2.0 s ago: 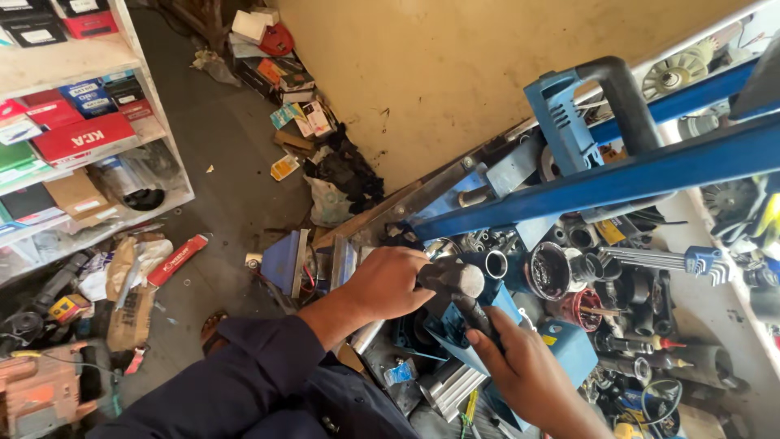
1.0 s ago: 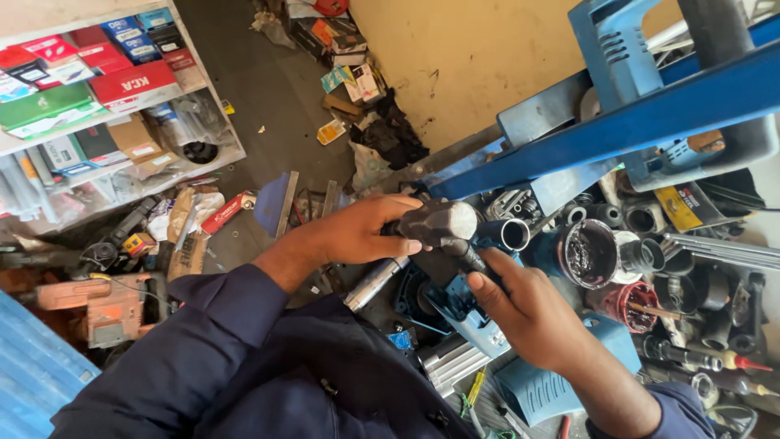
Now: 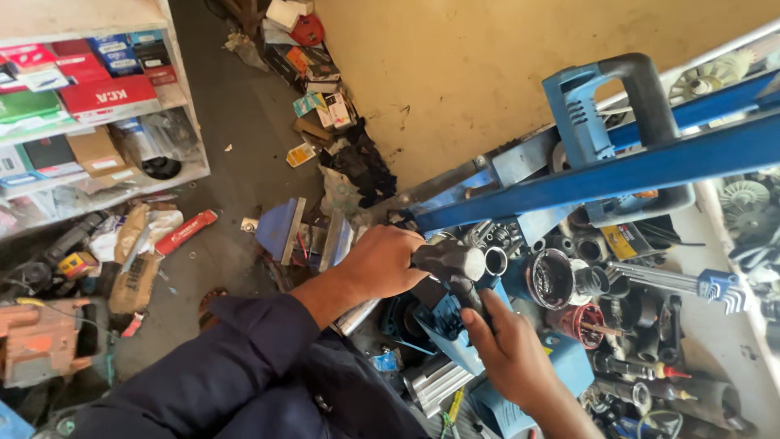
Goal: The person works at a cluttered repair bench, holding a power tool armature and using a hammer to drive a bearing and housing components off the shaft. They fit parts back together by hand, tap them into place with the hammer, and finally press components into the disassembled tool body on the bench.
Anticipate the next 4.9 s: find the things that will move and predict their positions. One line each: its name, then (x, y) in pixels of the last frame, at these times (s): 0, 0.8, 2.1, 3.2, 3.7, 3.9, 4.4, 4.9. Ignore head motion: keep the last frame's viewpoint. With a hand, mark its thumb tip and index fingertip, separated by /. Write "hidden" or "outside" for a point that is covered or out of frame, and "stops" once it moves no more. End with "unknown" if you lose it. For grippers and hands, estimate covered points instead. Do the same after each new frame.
hammer with black and blue handle: (468, 295) (681, 361) (465, 305) (482, 303) (491, 337) (468, 325) (449, 325) (408, 301)
gear and spindle assembly with metal bearing housing: hidden (435, 272) hidden (433, 271) (391, 257) (374, 252) (221, 320) (223, 324)
small steel socket: hidden (420, 262) hidden (422, 266) (395, 243) (343, 255) (194, 288) (196, 317)
left hand: (428, 275)/(421, 262) (441, 261)/(419, 266) (417, 272)/(422, 262) (431, 271)/(424, 269) (424, 241)/(407, 264) (379, 201)/(378, 236) (244, 277)/(251, 293) (206, 294)/(232, 296)
right hand: (473, 322)/(478, 315) (641, 384)/(638, 363) (459, 325)/(469, 320) (473, 327)/(482, 324) (484, 343)/(475, 344) (445, 331)/(449, 331) (427, 333)/(434, 331) (393, 313)/(408, 288)

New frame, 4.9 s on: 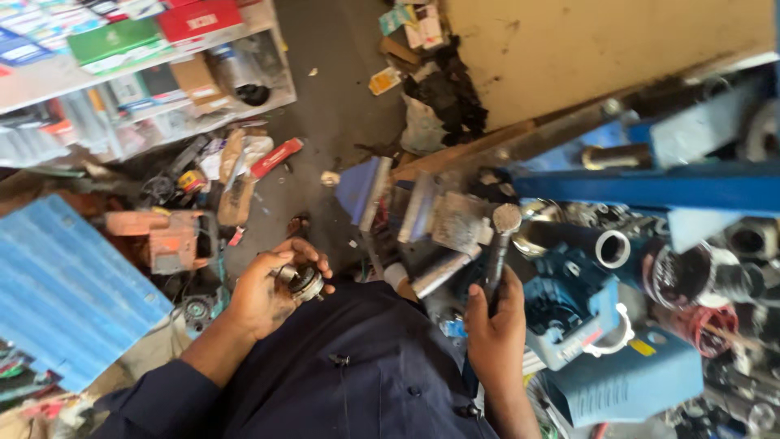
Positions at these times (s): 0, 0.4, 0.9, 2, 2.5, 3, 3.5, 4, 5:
hammer with black and blue handle: (494, 278) (491, 257) (482, 269) hidden hidden hidden hidden hidden hidden
gear and spindle assembly with metal bearing housing: (305, 282) (265, 274) (299, 314) (197, 311) (241, 248) (257, 258) hidden hidden (86, 309)
small steel socket: (280, 272) (223, 283) (257, 329) (183, 327) (222, 290) (245, 268) (256, 261) (261, 278) hidden
left hand: (289, 250)/(313, 255) (222, 260)/(267, 240) (243, 313)/(293, 276) (181, 306)/(204, 285) (236, 240)/(251, 235) (258, 257)/(264, 249) (263, 242)/(263, 250) (261, 257)/(262, 270) (55, 286)/(121, 252)
right hand: (474, 289)/(495, 264) (467, 275)/(504, 244) (453, 288)/(486, 245) (267, 275)/(271, 264) (268, 179)/(273, 168) (264, 178)/(268, 172) (242, 276)/(247, 285) (238, 278)/(244, 285) (256, 328)/(260, 325)

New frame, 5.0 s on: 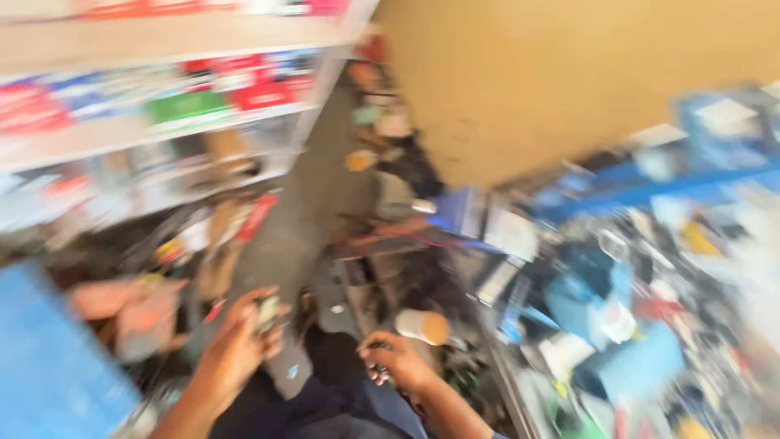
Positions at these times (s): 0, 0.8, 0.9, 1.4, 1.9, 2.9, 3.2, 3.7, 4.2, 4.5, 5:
gear and spindle assembly with metal bearing housing: (267, 313) (535, 336) (553, 337) (558, 336) (563, 341) (549, 338) (550, 339) (564, 350) (559, 351) (553, 348) (535, 336)
small steel socket: hidden (581, 395) (577, 392) (582, 379) stops
left hand: (257, 286)/(287, 264) (543, 364)/(537, 312) (561, 363)/(551, 311) (566, 357)/(549, 314) (569, 367)/(566, 320) (557, 359)/(547, 318) (560, 360)/(546, 319) (578, 369)/(555, 331) (572, 370)/(549, 332) (566, 367)/(543, 329) (541, 361)/(532, 318)
right hand: (359, 350)/(355, 350) (574, 398)/(579, 383) (571, 393)/(578, 377) (592, 386)/(599, 376) (543, 338)/(527, 344) (532, 340)/(517, 346) (531, 340)/(516, 348) (616, 375)/(584, 364) (604, 379)/(574, 366) (601, 377)/(571, 366) (557, 349)/(540, 346)

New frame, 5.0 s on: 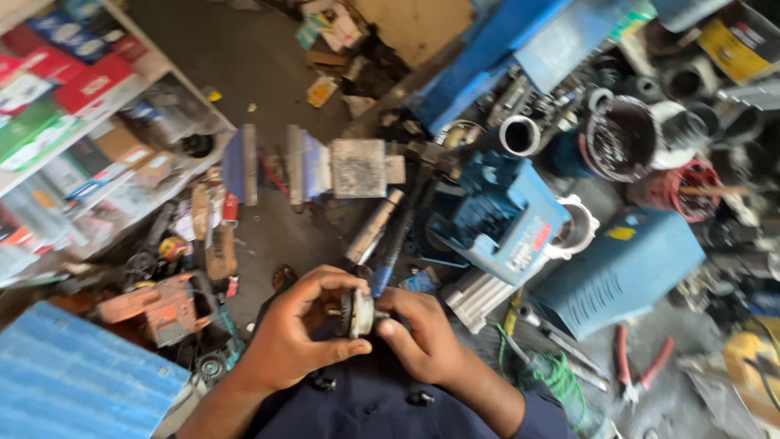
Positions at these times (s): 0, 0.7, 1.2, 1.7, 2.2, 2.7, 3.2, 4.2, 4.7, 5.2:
gear and spindle assembly with metal bearing housing: (357, 313) (332, 283) (350, 268) (290, 274) (192, 291) (174, 278) (273, 194) (376, 158) (386, 159) (386, 159)
thick steel tube: (374, 227) (374, 227) (374, 227) (381, 215) (377, 220) (408, 276) (387, 223) (375, 192) (370, 179) (370, 179)
left hand: (361, 348)/(358, 287) (333, 312)/(339, 255) (359, 296)/(354, 243) (307, 293)/(289, 253) (212, 309)/(202, 264) (192, 292)/(202, 247) (291, 241)/(287, 159) (371, 199)/(361, 98) (311, 257)/(293, 229) (432, 300)/(449, 287)
right hand: (381, 328)/(380, 318) (517, 340)/(522, 336) (569, 182)/(590, 160) (345, 286)/(342, 275) (337, 277)/(336, 261) (440, 288)/(451, 263) (350, 245)/(365, 204) (427, 266)/(500, 236) (600, 376)/(640, 365) (616, 369)/(658, 369)

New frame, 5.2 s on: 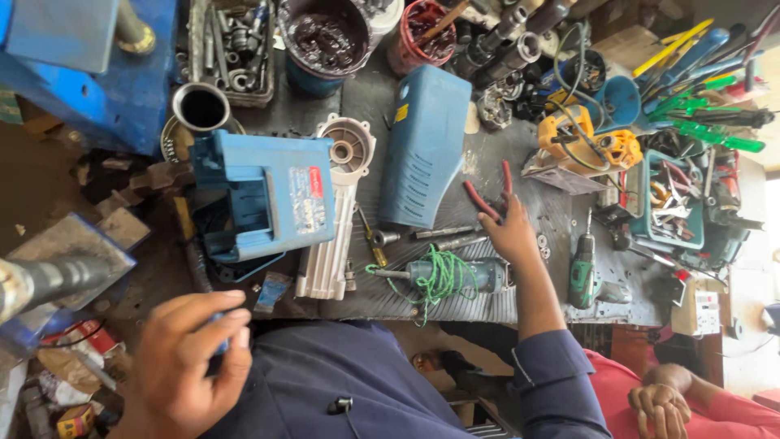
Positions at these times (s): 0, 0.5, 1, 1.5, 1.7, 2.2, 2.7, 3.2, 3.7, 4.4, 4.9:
hammer with black and blue handle: (193, 250) (193, 250) (193, 250) (193, 250) (193, 250) (190, 239) (210, 238) (220, 252) (268, 163) outside hidden
steel punch rod: (461, 241) (465, 239) (514, 233) (282, 322) outside hidden outside hidden outside outside outside
left hand: (244, 330)/(233, 316) (321, 326)/(345, 294) (295, 312)/(303, 289) (335, 324)/(333, 284) outside/(114, 393) outside outside outside (3, 247)/outside (7, 191)/outside outside
right hand: (482, 215)/(509, 190) (474, 248)/(473, 221) (518, 246)/(519, 225) (354, 293)/(360, 258) (292, 324)/(282, 293) (213, 276)/(209, 288) (227, 300)/(235, 266) (246, 277)/(232, 271) (295, 215)/(280, 196) (67, 191)/(94, 92) (176, 153)/(170, 51)

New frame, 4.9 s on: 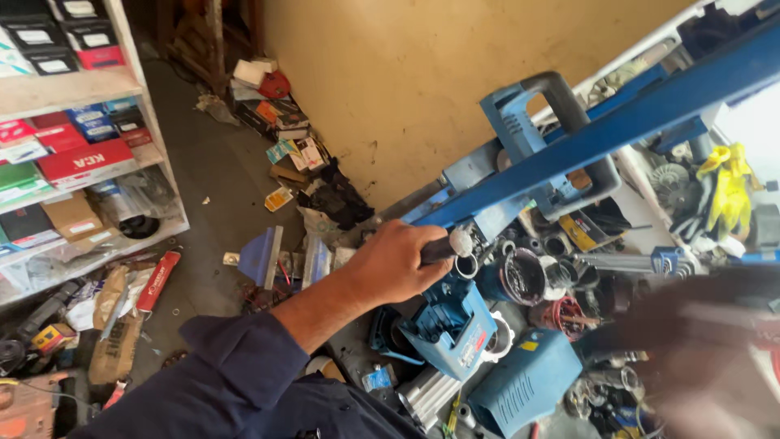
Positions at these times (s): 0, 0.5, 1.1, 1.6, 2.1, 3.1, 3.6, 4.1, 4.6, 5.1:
hammer with black and blue handle: (719, 317) (634, 274) (534, 281) (619, 425) outside outside stops
gear and spindle assembly with metal bearing housing: (392, 277) (392, 277) (392, 277) (392, 277) (392, 277) (341, 321) (316, 308) (342, 321) (356, 345) (361, 366)
steel punch rod: (441, 249) (441, 251) (435, 254) (368, 203) (375, 274) (308, 313) (283, 288) (307, 304) (323, 332) (317, 362)
left hand: (451, 266)/(443, 251) (449, 265)/(437, 251) (447, 268)/(442, 250) (402, 223)/(396, 222) (394, 307)/(399, 242) (321, 329)/(350, 293) (296, 309)/(330, 281) (335, 332)/(348, 295) (348, 353)/(359, 315) (356, 385)/(349, 348)
right hand: (563, 321)/(573, 294) (609, 319)/(595, 312) (541, 313)/(548, 316) (619, 432)/(601, 419) outside (348, 348)/(372, 324) (319, 335)/(343, 316) (346, 349)/(367, 328) (369, 368)/(382, 348) (378, 380)/(380, 363)

